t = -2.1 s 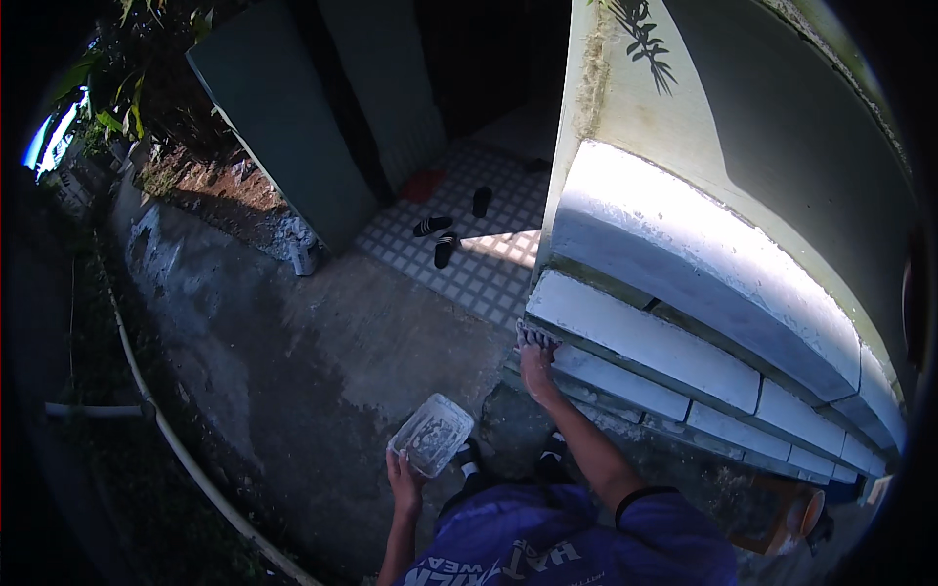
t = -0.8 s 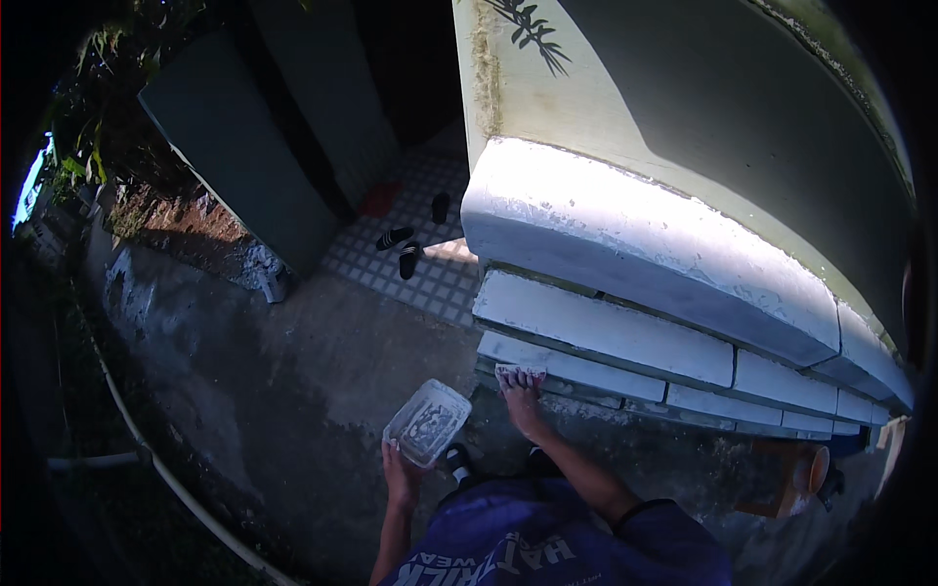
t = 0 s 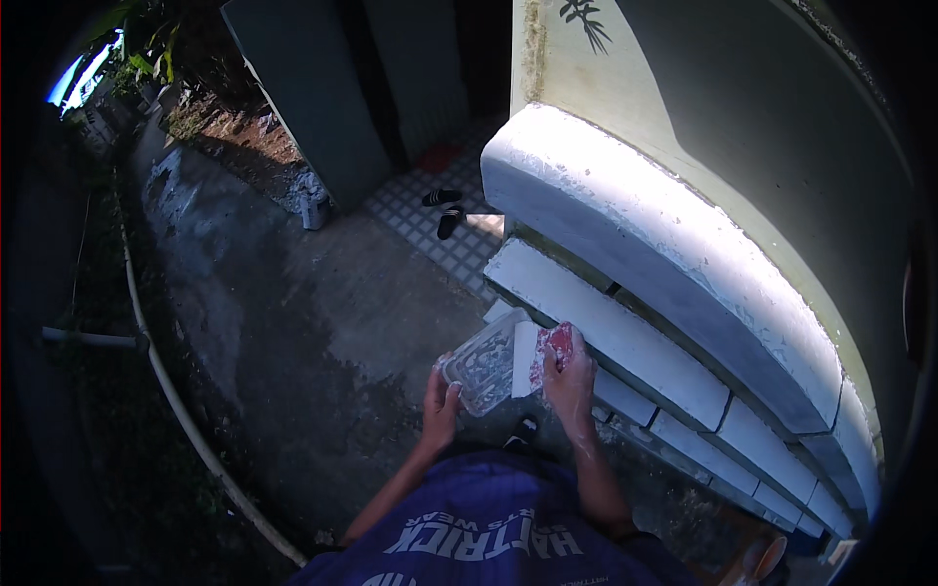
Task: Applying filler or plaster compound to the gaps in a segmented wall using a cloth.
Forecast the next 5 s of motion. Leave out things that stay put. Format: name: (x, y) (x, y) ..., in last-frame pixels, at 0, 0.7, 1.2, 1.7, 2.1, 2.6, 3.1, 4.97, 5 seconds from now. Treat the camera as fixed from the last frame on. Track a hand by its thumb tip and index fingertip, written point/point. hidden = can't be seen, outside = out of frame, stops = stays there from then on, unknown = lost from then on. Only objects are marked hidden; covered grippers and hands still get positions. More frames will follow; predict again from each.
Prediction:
clear plastic container: (488, 362) (484, 353) (473, 369) (468, 376) (460, 367) (459, 365) (460, 368) (476, 377) (476, 377)
red scraper with white-coated blade: (541, 356) (522, 358) (496, 362) (469, 381) (481, 380) (473, 383) (515, 368) (473, 391) (473, 391)
left hand: (454, 385)/(443, 357) (456, 396)/(438, 367) (437, 401)/(428, 370) (425, 380)/(428, 351) (417, 374)/(419, 347) (416, 371)/(418, 343) (415, 375)/(417, 346) (442, 393)/(442, 358) (442, 393)/(441, 358)
right hand: (551, 349)/(569, 325) (533, 353)/(552, 333) (508, 358)/(524, 338) (479, 379)/(485, 350) (489, 372)/(498, 343) (479, 372)/(489, 346) (524, 367)/(541, 339) (474, 389)/(472, 365) (472, 389)/(470, 366)

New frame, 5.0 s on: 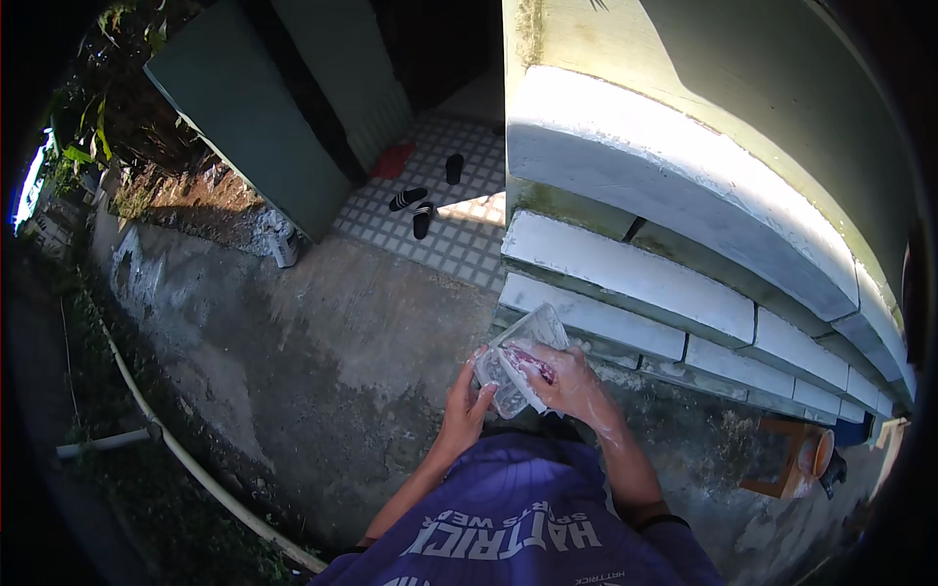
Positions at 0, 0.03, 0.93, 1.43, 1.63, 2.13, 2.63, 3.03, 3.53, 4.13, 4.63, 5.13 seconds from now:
clear plastic container: (520, 359) (520, 359) (543, 370) (415, 372) (409, 373) (386, 381) (380, 378) (389, 376) (408, 368) (413, 370) stops
red scraper with white-coated blade: (528, 372) (528, 372) (542, 383) (600, 346) (587, 315) (579, 317) (558, 308) (569, 311) (575, 315) (568, 327) (554, 308) (535, 307)
left hand: (492, 385)/(479, 350) (491, 385)/(479, 350) (496, 368)/(496, 344) (379, 397)/(384, 385) (372, 398)/(379, 387) (346, 405)/(356, 393) (341, 401)/(350, 388) (347, 400)/(357, 389) (365, 389)/(375, 377) (371, 391)/(381, 379) stops
right hand: (528, 370)/(519, 347) (526, 371)/(517, 349) (551, 383)/(532, 359) (604, 348)/(604, 337) (582, 323)/(574, 305) (571, 336)/(563, 313) (545, 329)/(535, 305) (555, 327)/(546, 303) (566, 328)/(557, 307) (560, 333)/(546, 320) (553, 323)/(540, 302) (540, 319)/(524, 297)

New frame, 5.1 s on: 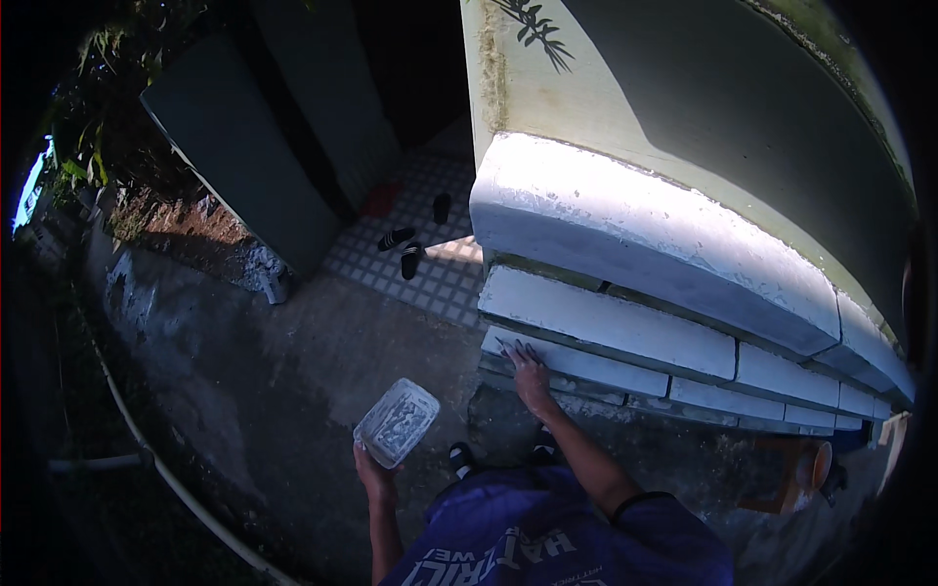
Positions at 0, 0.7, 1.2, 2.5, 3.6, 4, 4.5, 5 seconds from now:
red scraper with white-coated blade: (516, 352) (552, 357) (544, 352) (516, 340) (556, 361) (543, 349) (534, 342) (515, 343)
right hand: (521, 363)/(505, 343) (547, 366)/(536, 348) (536, 359)/(531, 346) (509, 349)/(505, 336) (547, 375)/(544, 355) (534, 357)/(528, 338) (521, 349)/(519, 334) (506, 351)/(503, 336)

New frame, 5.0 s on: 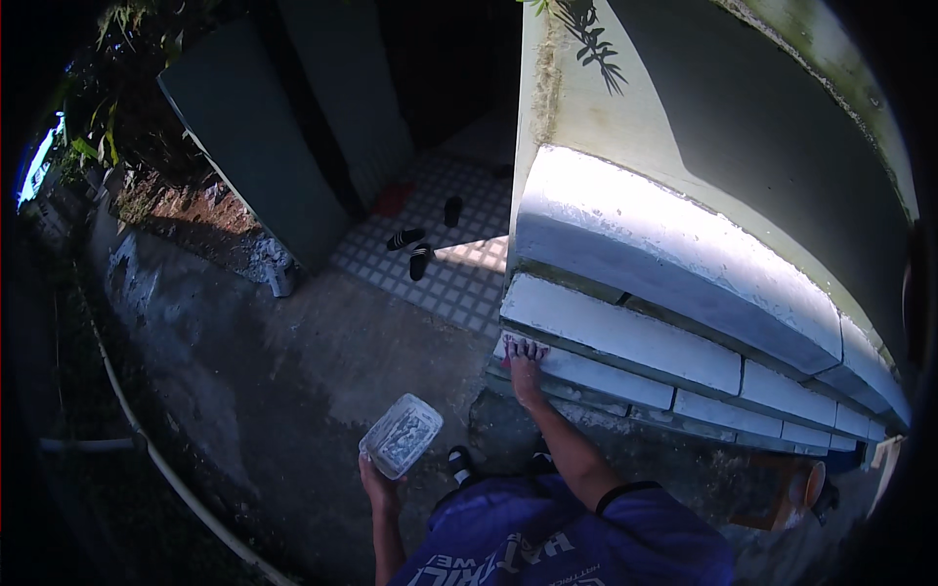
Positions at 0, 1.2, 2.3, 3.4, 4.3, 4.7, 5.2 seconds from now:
clear plastic container: (402, 435) (410, 433) (415, 426) (388, 421) (386, 426) (402, 427) (431, 438)
red scraper with white-coated blade: (523, 350) (542, 358) (550, 359) (526, 358) (538, 352) (541, 382) (532, 404)
left hand: (364, 454)/(372, 443) (370, 449)/(378, 439) (376, 441)/(384, 431) (344, 431)/(359, 424) (344, 435)/(357, 428) (362, 438)/(375, 430) (393, 455)/(401, 443)
right hand: (514, 358)/(511, 343) (537, 366)/(529, 355) (545, 368)/(538, 348) (519, 372)/(514, 350) (530, 365)/(524, 345) (538, 393)/(528, 376) (536, 418)/(531, 403)

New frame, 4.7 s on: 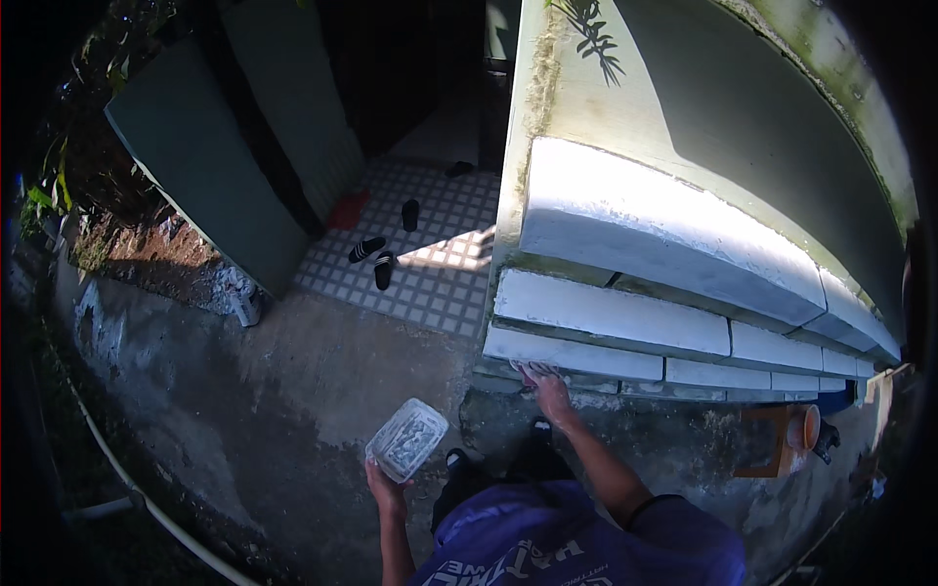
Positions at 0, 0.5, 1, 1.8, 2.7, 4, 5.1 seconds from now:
clear plastic container: (406, 439) (438, 446) (445, 450) (427, 449) (407, 451) (432, 432) (417, 451)
red scraper with white-coated blade: (535, 372) (528, 395) (552, 374) (533, 344) (498, 369) (537, 372) (525, 376)
left hand: (368, 458)/(378, 447) (403, 470)/(408, 457) (413, 476)/(416, 463) (394, 474)/(399, 460) (374, 476)/(379, 462) (399, 454)/(403, 443) (387, 478)/(390, 463)
right hand: (534, 384)/(521, 368) (535, 409)/(526, 394) (550, 374)/(546, 362) (530, 356)/(521, 337) (500, 383)/(485, 363) (534, 389)/(525, 365) (524, 393)/(512, 370)

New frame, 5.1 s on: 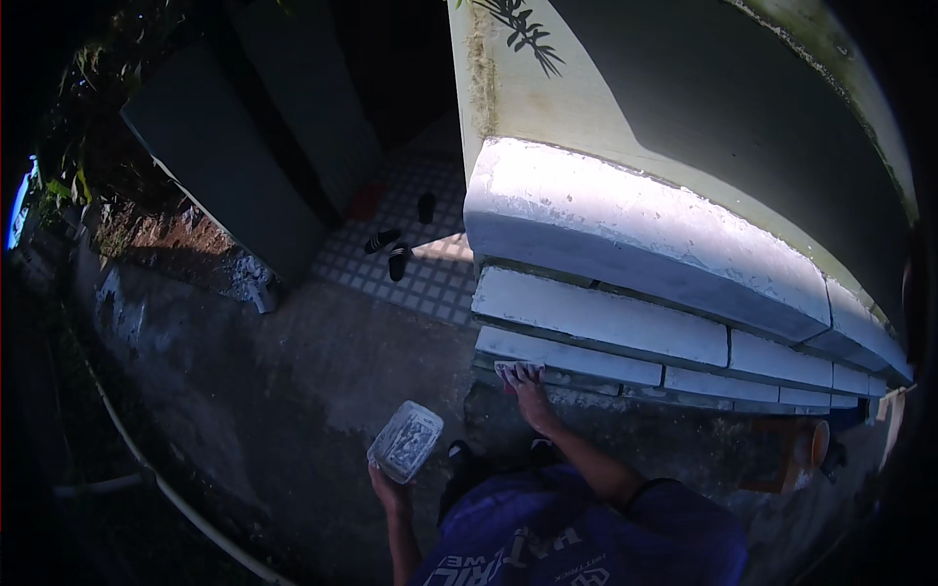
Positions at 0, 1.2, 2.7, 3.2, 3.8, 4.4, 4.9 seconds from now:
clear plastic container: (405, 441) (432, 396) (492, 427) (483, 473) (484, 490) (500, 453) (494, 439)
red scraper with white-coated blade: (519, 374) (524, 367) (526, 429) (513, 467) (506, 477) (536, 470) (544, 456)
left hand: (372, 464)/(379, 451) (398, 428)/(388, 413) (485, 472)/(455, 453) (473, 509)/(447, 489) (466, 528)/(438, 509) (493, 505)/(460, 493) (502, 495)/(463, 489)
right hand: (517, 391)/(506, 368) (531, 379)/(535, 349) (539, 426)/(546, 394) (528, 459)/(522, 433) (519, 470)/(498, 447) (546, 474)/(552, 446) (556, 459)/(563, 433)

